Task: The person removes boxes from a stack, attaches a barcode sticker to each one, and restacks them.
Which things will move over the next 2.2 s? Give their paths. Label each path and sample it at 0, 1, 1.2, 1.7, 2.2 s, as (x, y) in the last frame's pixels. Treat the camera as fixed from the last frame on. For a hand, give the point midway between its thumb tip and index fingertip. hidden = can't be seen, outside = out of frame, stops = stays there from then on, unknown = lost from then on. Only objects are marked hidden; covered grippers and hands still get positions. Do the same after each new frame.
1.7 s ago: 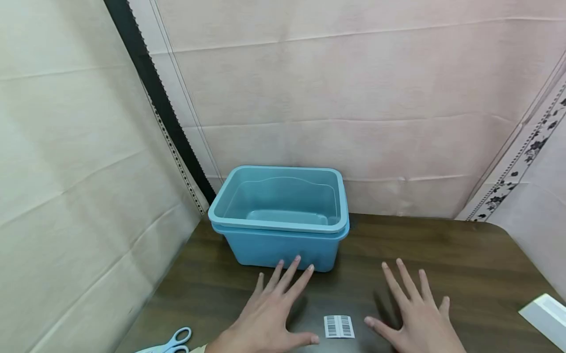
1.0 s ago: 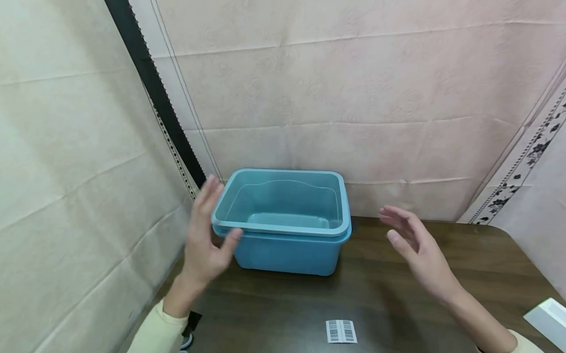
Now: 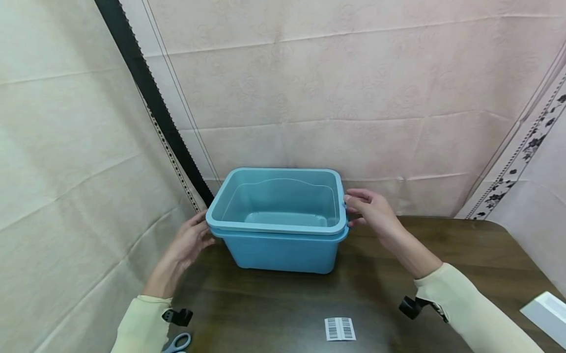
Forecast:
right hand: (343, 194) (335, 191) (335, 188) (335, 179) (335, 179)

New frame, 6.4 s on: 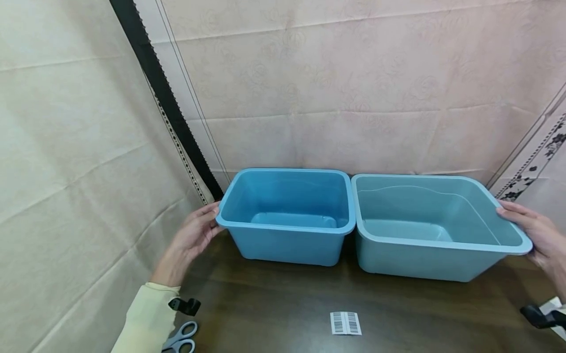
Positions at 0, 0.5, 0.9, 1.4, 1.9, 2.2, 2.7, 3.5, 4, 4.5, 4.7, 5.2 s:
white sticker backing sheet: (346, 323) (346, 323) (346, 323) (346, 323) (346, 323) (345, 323) (342, 316) (335, 288) (337, 282) stops
barcode sticker: (338, 323) (338, 323) (338, 323) (338, 323) (338, 323) (338, 323) (335, 315) (329, 285) (332, 281) (332, 279) (332, 278) (326, 276)
barcode sticker: (353, 323) (353, 323) (353, 323) (353, 323) (353, 323) (352, 322) (350, 315) (343, 292) (340, 285) (340, 286) (341, 286) (346, 285)
left hand: (220, 205) (211, 203) (207, 201) (271, 231) (326, 291) (330, 304) (333, 312) (329, 278) (329, 272) (330, 273) (328, 274) (321, 274)

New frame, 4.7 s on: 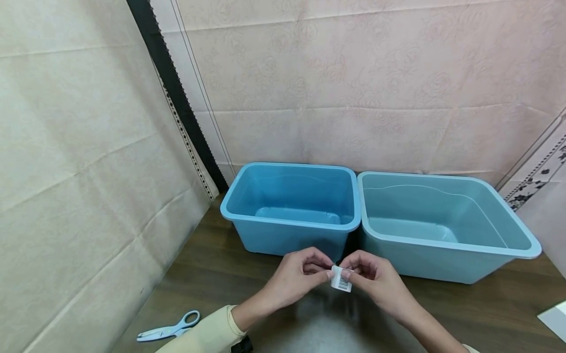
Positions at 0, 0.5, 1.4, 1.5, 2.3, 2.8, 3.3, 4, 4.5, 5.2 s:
white sticker backing sheet: (341, 279) (343, 278) (346, 328) (344, 324) stops
barcode sticker: (335, 275) (329, 272) (318, 266) (318, 265) (316, 263) (304, 261) (291, 245) (286, 236) stops
barcode sticker: (345, 282) (350, 282) (354, 329) (353, 325) (351, 319) stops
left hand: (332, 270) (325, 270) (312, 264) (312, 264) (311, 268) (296, 256) (284, 245) (279, 236) (278, 236) (276, 233)
right hand: (338, 270) (344, 271) (343, 318) (342, 314) (318, 266) (309, 263) (296, 252) (294, 243) (295, 244) (294, 239)

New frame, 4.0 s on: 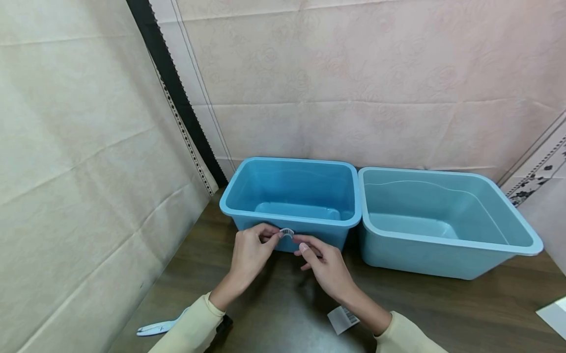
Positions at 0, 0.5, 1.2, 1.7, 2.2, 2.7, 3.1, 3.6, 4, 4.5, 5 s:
white sticker backing sheet: (343, 319) (343, 319) (343, 319) (343, 319) (343, 317) (350, 314) (351, 299) (345, 282) (342, 274) stops
barcode sticker: (350, 316) (350, 316) (350, 316) (350, 316) (348, 312) (359, 311) (361, 300) (355, 281) (351, 269) (348, 273) (347, 272)
left hand: (279, 233) (278, 233) (276, 229) (267, 230) (316, 276) (343, 308) (340, 298) (340, 281) (345, 274) stops
right hand: (294, 240) (295, 240) (294, 236) (306, 243) (332, 303) (345, 315) (347, 304) (349, 281) (349, 270) (343, 273) (343, 272)

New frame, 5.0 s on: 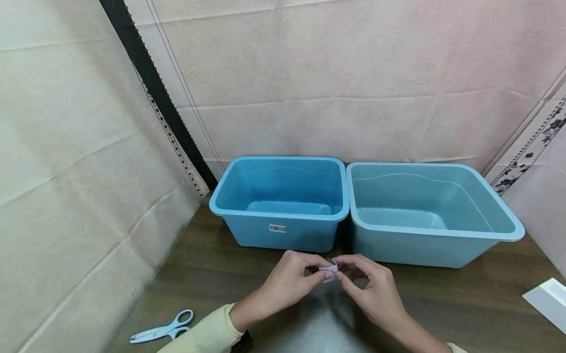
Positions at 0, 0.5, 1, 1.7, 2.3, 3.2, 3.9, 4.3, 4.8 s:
white sticker backing sheet: (329, 273) (329, 273) (327, 274) (320, 293) (319, 311) stops
barcode sticker: (335, 268) (335, 264) (335, 267) (349, 269) (352, 270) (351, 265) (386, 260) (414, 255) (431, 250)
left hand: (333, 271) (334, 273) (328, 272) (317, 290) (313, 298) (346, 262) (376, 259) (407, 259) (425, 259)
right hand: (333, 268) (335, 271) (339, 271) (353, 270) (357, 272) (356, 273) (393, 256) (420, 252) (439, 249)

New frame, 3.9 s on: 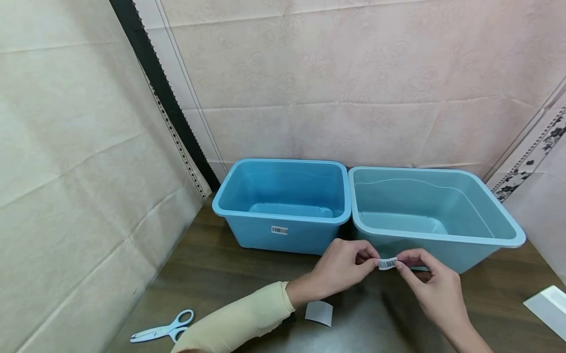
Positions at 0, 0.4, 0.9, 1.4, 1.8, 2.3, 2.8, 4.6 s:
barcode sticker: (387, 263) (415, 259) (432, 254) (430, 250) stops
left hand: (377, 261) (408, 262) (426, 263) (429, 263) (426, 263) (428, 261) (427, 256) (259, 198)
right hand: (394, 259) (422, 256) (440, 254) (436, 253) (436, 252) (440, 252) (443, 253) (513, 216)

